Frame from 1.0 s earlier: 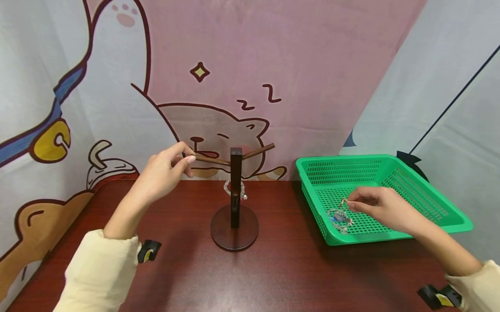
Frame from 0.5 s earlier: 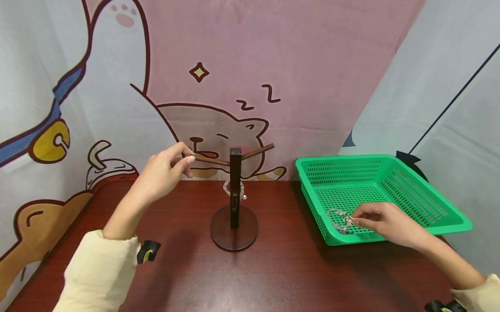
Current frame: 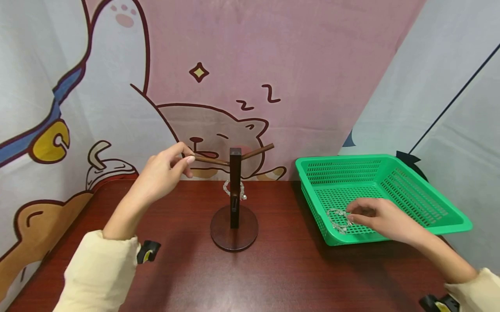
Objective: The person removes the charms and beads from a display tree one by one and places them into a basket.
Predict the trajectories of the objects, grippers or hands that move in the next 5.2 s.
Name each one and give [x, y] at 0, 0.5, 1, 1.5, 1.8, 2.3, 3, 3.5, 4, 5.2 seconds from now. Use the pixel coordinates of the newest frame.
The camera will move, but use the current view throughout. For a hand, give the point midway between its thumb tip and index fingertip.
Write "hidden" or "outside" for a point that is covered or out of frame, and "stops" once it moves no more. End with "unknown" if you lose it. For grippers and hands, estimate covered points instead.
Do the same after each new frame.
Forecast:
left hand: [199, 159] [199, 159] [199, 159] [199, 159] [198, 159] [198, 159] [200, 159] [203, 161] [224, 193] [226, 207]
right hand: [353, 216] [332, 209] [310, 199] [291, 183] [280, 166] [266, 153] [266, 155] [268, 155] [270, 156] [267, 170]

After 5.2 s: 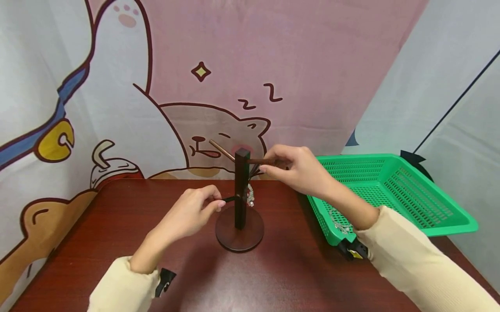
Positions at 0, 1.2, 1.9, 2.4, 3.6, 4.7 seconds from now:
white bead bracelet with pearl charm: [249, 194] [249, 194] [252, 200] [253, 197] [267, 179] [291, 181]
right hand: [268, 170] [259, 204] [258, 203] [261, 199] [276, 183] [302, 185]

